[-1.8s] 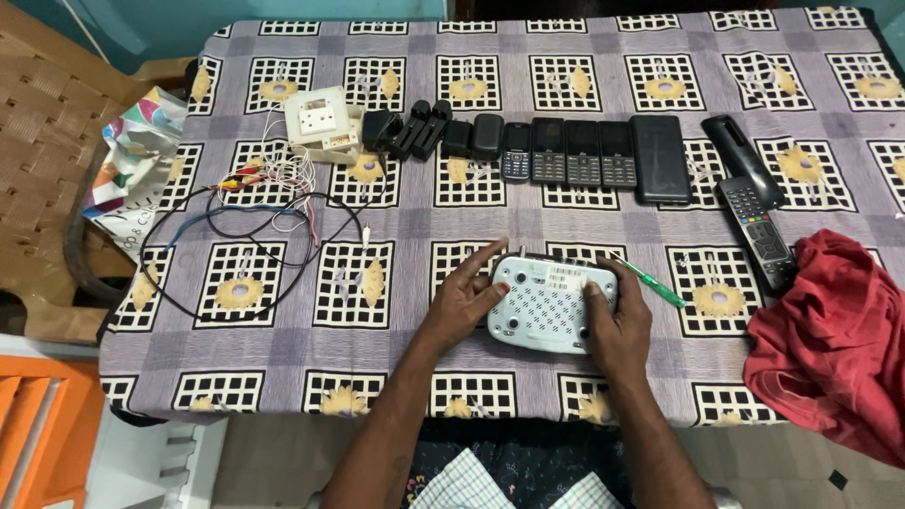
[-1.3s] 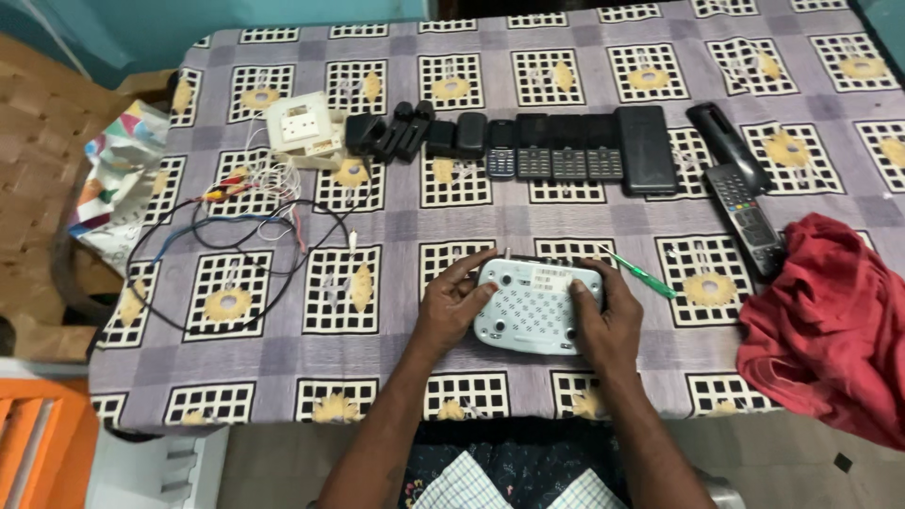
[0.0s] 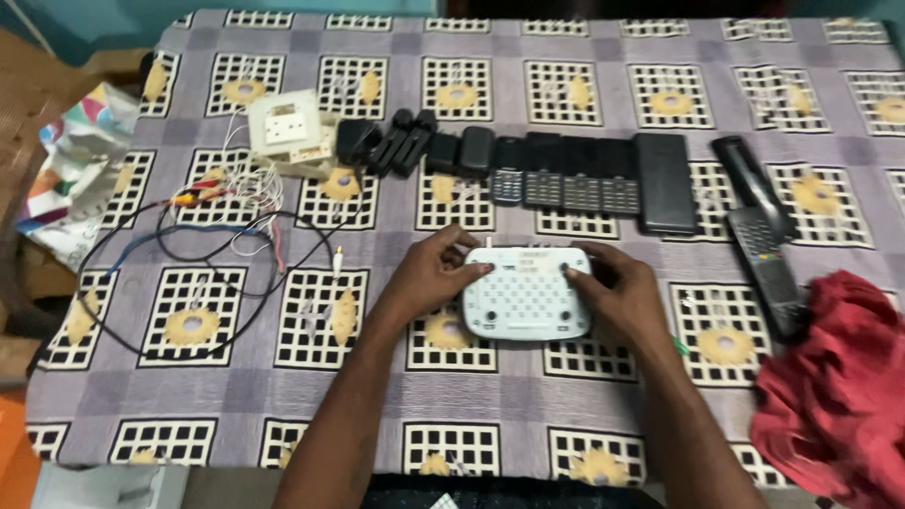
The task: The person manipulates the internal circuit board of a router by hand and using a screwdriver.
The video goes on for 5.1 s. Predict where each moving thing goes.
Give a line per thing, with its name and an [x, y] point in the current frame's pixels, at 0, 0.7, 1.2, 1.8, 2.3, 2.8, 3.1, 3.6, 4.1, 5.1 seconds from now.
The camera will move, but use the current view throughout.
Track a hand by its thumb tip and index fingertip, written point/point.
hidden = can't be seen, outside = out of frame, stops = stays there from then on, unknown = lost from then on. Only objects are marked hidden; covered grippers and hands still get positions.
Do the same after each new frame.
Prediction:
white router with vented base: [526, 293] [525, 297] [534, 295] [538, 298] [544, 300] [540, 305] [541, 303] [543, 305] [533, 302] [536, 306]
left hand: [490, 271]/[477, 252] [490, 282]/[478, 257] [493, 283]/[485, 258] [488, 281]/[479, 281] [486, 277]/[479, 283] [501, 300]/[504, 268] [505, 322]/[516, 284] [509, 325]/[516, 291] [505, 277]/[508, 252] [532, 265]/[534, 233]
right hand: [568, 276]/[577, 249] [567, 277]/[575, 250] [874, 311]/[894, 261] [700, 309]/[710, 297] [705, 309]/[710, 309] [715, 312]/[715, 301] [621, 254]/[616, 248] [554, 245]/[548, 240] [549, 246]/[542, 237] [557, 252]/[549, 237]

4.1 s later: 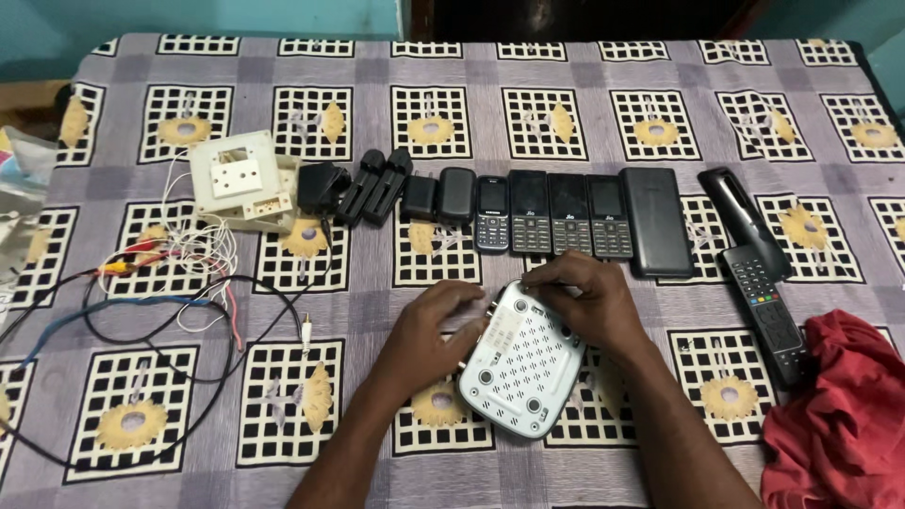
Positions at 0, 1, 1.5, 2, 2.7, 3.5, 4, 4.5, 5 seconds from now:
left hand: [488, 332]/[490, 300] [516, 313]/[516, 276] [518, 315]/[512, 291] [519, 317]/[512, 283] stops

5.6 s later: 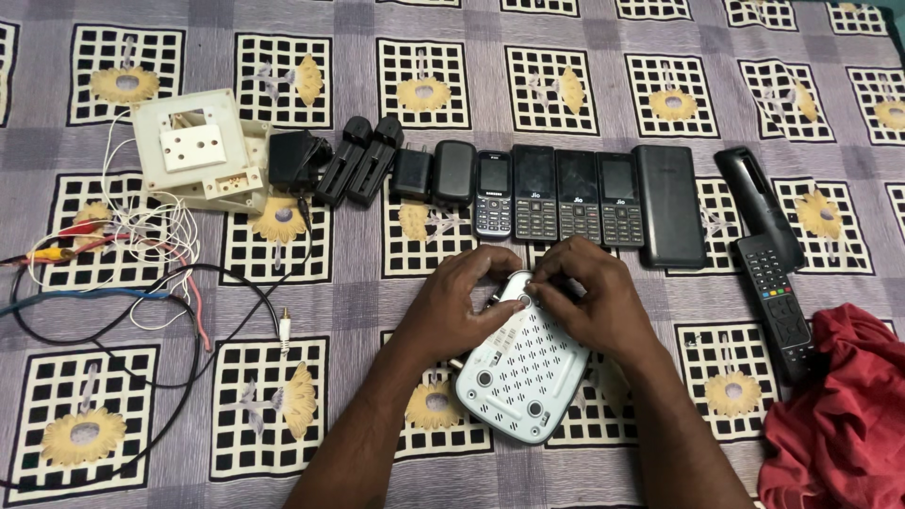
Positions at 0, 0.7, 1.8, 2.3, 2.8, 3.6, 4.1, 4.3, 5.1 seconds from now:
right hand: [534, 288]/[538, 280] [534, 287]/[539, 281] [713, 331]/[716, 323] [695, 341]/[702, 332] [690, 333]/[691, 327] [607, 301]/[597, 292] [600, 309]/[594, 306] [597, 319]/[584, 314] [603, 327]/[586, 316]

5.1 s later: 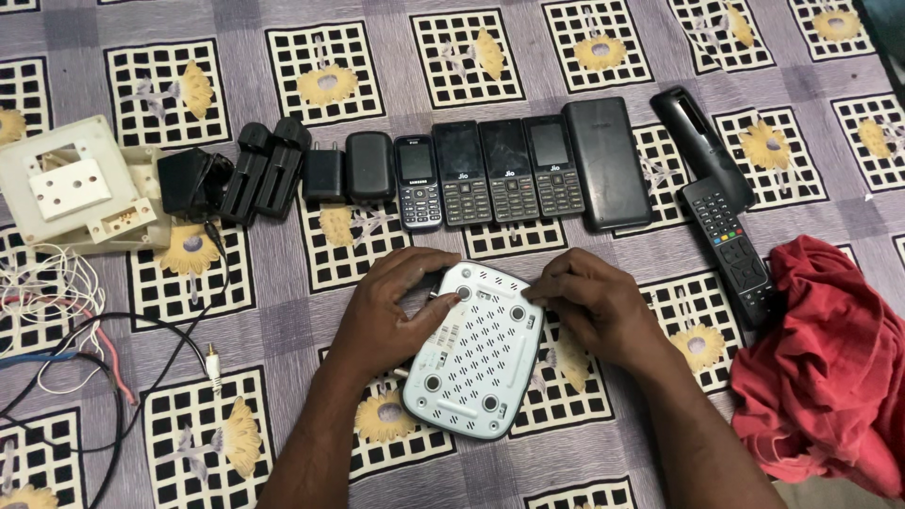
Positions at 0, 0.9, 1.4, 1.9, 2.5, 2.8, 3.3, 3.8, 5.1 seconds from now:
right hand: [552, 305]/[532, 299] [551, 307]/[534, 293] [549, 309]/[531, 299] [551, 309]/[531, 300] [550, 307]/[533, 295] [547, 305]/[533, 293] [536, 307]/[534, 296] [530, 305]/[538, 294] [610, 255]/[613, 257]

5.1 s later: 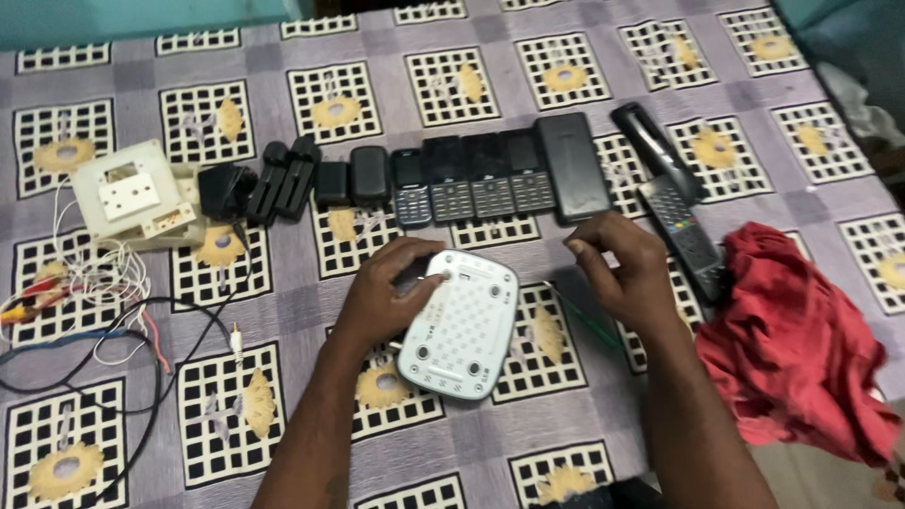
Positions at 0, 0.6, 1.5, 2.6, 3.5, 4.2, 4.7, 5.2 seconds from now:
white router with vented base: [458, 324] [465, 302] stops
left hand: [445, 284]/[444, 250] [431, 275]/[427, 241] [393, 289]/[390, 274] [395, 290]/[393, 282] [397, 292]/[394, 278] [407, 298]/[404, 288] [488, 377]/[494, 332] [489, 376]/[493, 333]
right hand: [572, 241]/[575, 243] [624, 274]/[623, 252] [632, 261]/[632, 253] [537, 304]/[532, 300] [532, 305]/[527, 299] [530, 307]/[530, 302] [531, 301]/[531, 303] [533, 319]/[530, 310]

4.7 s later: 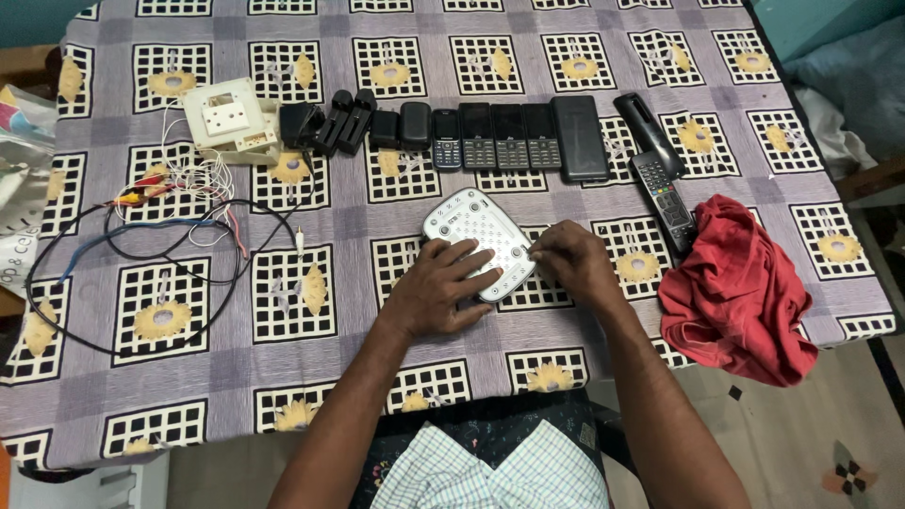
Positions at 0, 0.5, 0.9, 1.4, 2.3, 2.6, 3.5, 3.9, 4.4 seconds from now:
right hand: [534, 253]/[534, 254] [534, 265]/[533, 257] [534, 261]/[534, 256] [538, 257]/[537, 254] [537, 262]/[543, 257] [575, 248]/[576, 241] [605, 239]/[610, 232] [557, 267]/[558, 264] [509, 295]/[507, 291]

